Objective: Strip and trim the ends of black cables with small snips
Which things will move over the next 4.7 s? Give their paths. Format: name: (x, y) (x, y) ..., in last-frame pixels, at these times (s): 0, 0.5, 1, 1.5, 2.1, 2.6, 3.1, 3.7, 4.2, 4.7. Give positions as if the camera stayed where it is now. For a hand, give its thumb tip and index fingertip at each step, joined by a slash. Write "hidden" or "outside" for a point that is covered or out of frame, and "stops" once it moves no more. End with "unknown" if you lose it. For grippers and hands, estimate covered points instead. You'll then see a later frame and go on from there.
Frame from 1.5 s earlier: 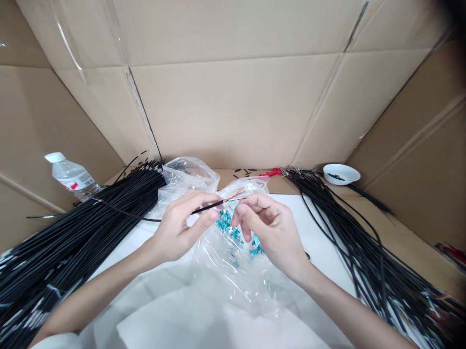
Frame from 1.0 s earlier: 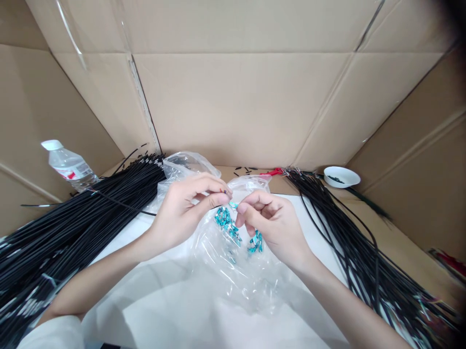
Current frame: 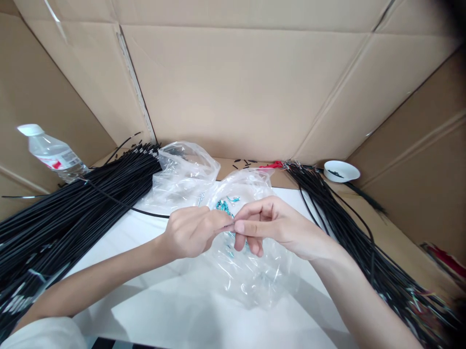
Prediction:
black cable with exposed colored wires: (140, 211) (142, 215) (145, 210) (140, 222) (145, 210) (149, 209) (157, 209) (160, 211) (160, 208) (156, 211)
left hand: (228, 220)/(229, 224) (226, 205)/(226, 209) (228, 220)/(227, 222) (227, 218)/(228, 223) (225, 256)/(218, 270) (220, 273)/(215, 285) (218, 277)/(211, 291) (221, 268)/(219, 279) unknown
right hand: (233, 227)/(231, 235) (240, 219)/(235, 222) (235, 234)/(239, 239) (252, 244)/(241, 243) (231, 263)/(237, 264) (234, 271)/(235, 273) (231, 277)/(244, 290) (243, 265)/(245, 276) (237, 263)/(242, 277) (235, 264)/(242, 274)

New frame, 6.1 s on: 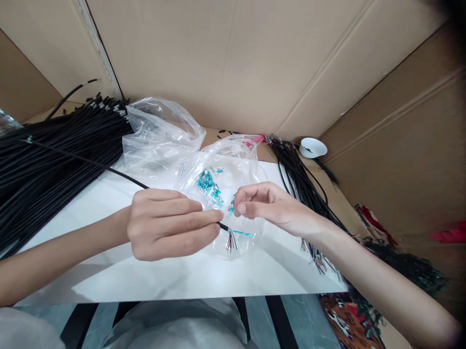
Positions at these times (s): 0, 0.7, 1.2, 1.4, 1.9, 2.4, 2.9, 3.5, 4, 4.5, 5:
black cable with exposed colored wires: (122, 174) (127, 173) (126, 176) (129, 175) (139, 160) (146, 160) (141, 160) (140, 161) stops
small black-handled snips: hidden (271, 209) (277, 200) (297, 180) (255, 183) (259, 197) (256, 197) (254, 199) (253, 198) (250, 198) (253, 194)
left hand: (201, 228)/(216, 236) (201, 211)/(225, 216) (203, 210)/(221, 212) (204, 207)/(220, 210) (204, 191)/(216, 194) stops
right hand: (234, 210)/(238, 215) (273, 199)/(268, 207) (275, 199)/(274, 202) (293, 185)/(292, 185) (257, 182)/(253, 199) (250, 200)/(249, 204) (248, 198)/(250, 206) (246, 199)/(250, 208) (245, 198)/(248, 207) (240, 197)/(247, 210) (244, 193)/(250, 206)

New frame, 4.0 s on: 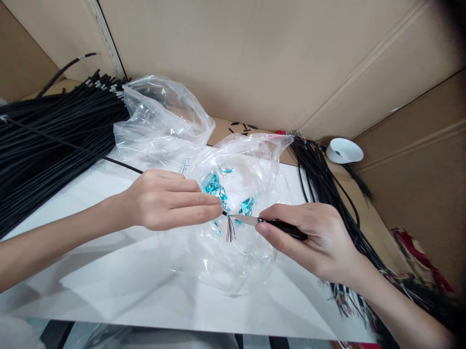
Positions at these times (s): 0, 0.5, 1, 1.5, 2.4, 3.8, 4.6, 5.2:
black cable with exposed colored wires: (112, 160) (111, 158) (111, 159) (105, 162) (96, 170) (68, 179) (56, 193) (58, 190)
small black-handled snips: (269, 224) (264, 221) (269, 215) (306, 200) hidden hidden hidden hidden
left hand: (199, 207)/(220, 216) (201, 205)/(216, 213) (204, 205)/(220, 213) (200, 217)/(215, 225) (198, 228)/(211, 240) (186, 256)/(190, 281) (200, 207)/(211, 214) (207, 218)/(214, 220)
right hand: (258, 224)/(260, 235) (250, 220)/(259, 236) (257, 215)/(263, 231) (298, 199)/(300, 202) (237, 244)/(231, 241) (225, 267)/(227, 270) (255, 224)/(257, 208) (241, 216)/(238, 221)

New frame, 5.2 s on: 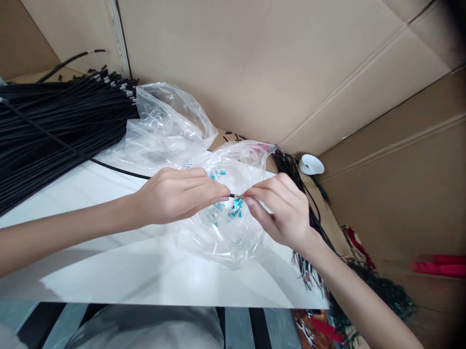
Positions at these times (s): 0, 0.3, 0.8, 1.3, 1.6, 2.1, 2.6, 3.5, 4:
black cable with exposed colored wires: (113, 168) (120, 160) (119, 160) (119, 140) (123, 142) (120, 142) (116, 155) (117, 159) (117, 166)
left hand: (223, 198)/(228, 199) (222, 215)/(230, 219) (220, 211)/(227, 219) (211, 200)/(223, 209) (212, 195)/(223, 205) (218, 193)/(219, 199) (220, 202)/(227, 206) (220, 194)/(228, 198) (221, 191)/(227, 196)
right hand: (245, 199)/(242, 204) (239, 223)/(245, 232) (238, 245)/(244, 255) (238, 193)/(231, 195) (242, 187)/(231, 197) (235, 202)/(233, 205) (233, 209)/(236, 216) (235, 200)/(236, 203) (236, 197)/(241, 201)

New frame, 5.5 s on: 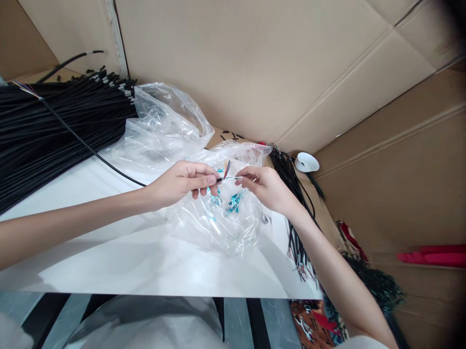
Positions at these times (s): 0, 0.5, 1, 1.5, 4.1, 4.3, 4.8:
black cable with exposed colored wires: (113, 168) (105, 164) (102, 165) (83, 130) hidden hidden hidden
left hand: (219, 180)/(220, 185) (219, 177)/(221, 182) (220, 176)/(222, 182) (223, 137)/(252, 145) (80, 138)/(68, 124) (40, 102)/(17, 82) unknown
right hand: (238, 179)/(235, 184) (240, 173)/(238, 184) (239, 185)/(243, 186) (199, 179)/(203, 178) (277, 215)/(270, 205) (260, 297)/(255, 276) unknown

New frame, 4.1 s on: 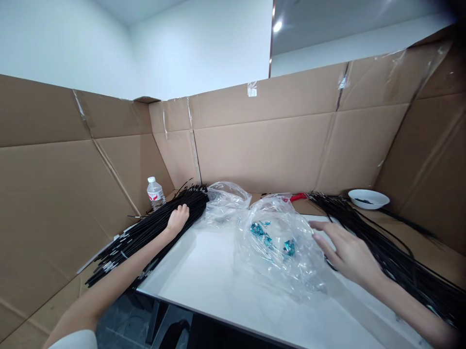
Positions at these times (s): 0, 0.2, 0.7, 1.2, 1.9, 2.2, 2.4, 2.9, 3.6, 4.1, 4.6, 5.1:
black cable with pale tip: hidden hidden (185, 182) (168, 201) (162, 197) (166, 194) (169, 197) (174, 190) (194, 167) (209, 200) (217, 199) (207, 149)
left hand: (192, 215)/(189, 210) (185, 203)/(180, 198) (168, 196)/(173, 189) (156, 236)/(156, 239) (140, 250)/(141, 246) (130, 254)/(133, 254) (128, 254)/(128, 258) (123, 258)/(123, 260) (155, 190)/(164, 187) (165, 201)/(171, 201) (173, 198)/(172, 204) (173, 181)/(175, 187)
right hand: (316, 239)/(310, 235) (307, 285)/(298, 269) (224, 171)/(218, 155) (208, 149)/(209, 156) (196, 141)/(212, 153) (198, 144)/(217, 154) (205, 150)/(214, 156) (220, 144)/(225, 148) (249, 154)/(243, 153) (266, 203)/(260, 201) (279, 206)/(268, 192) (288, 205)/(284, 207)

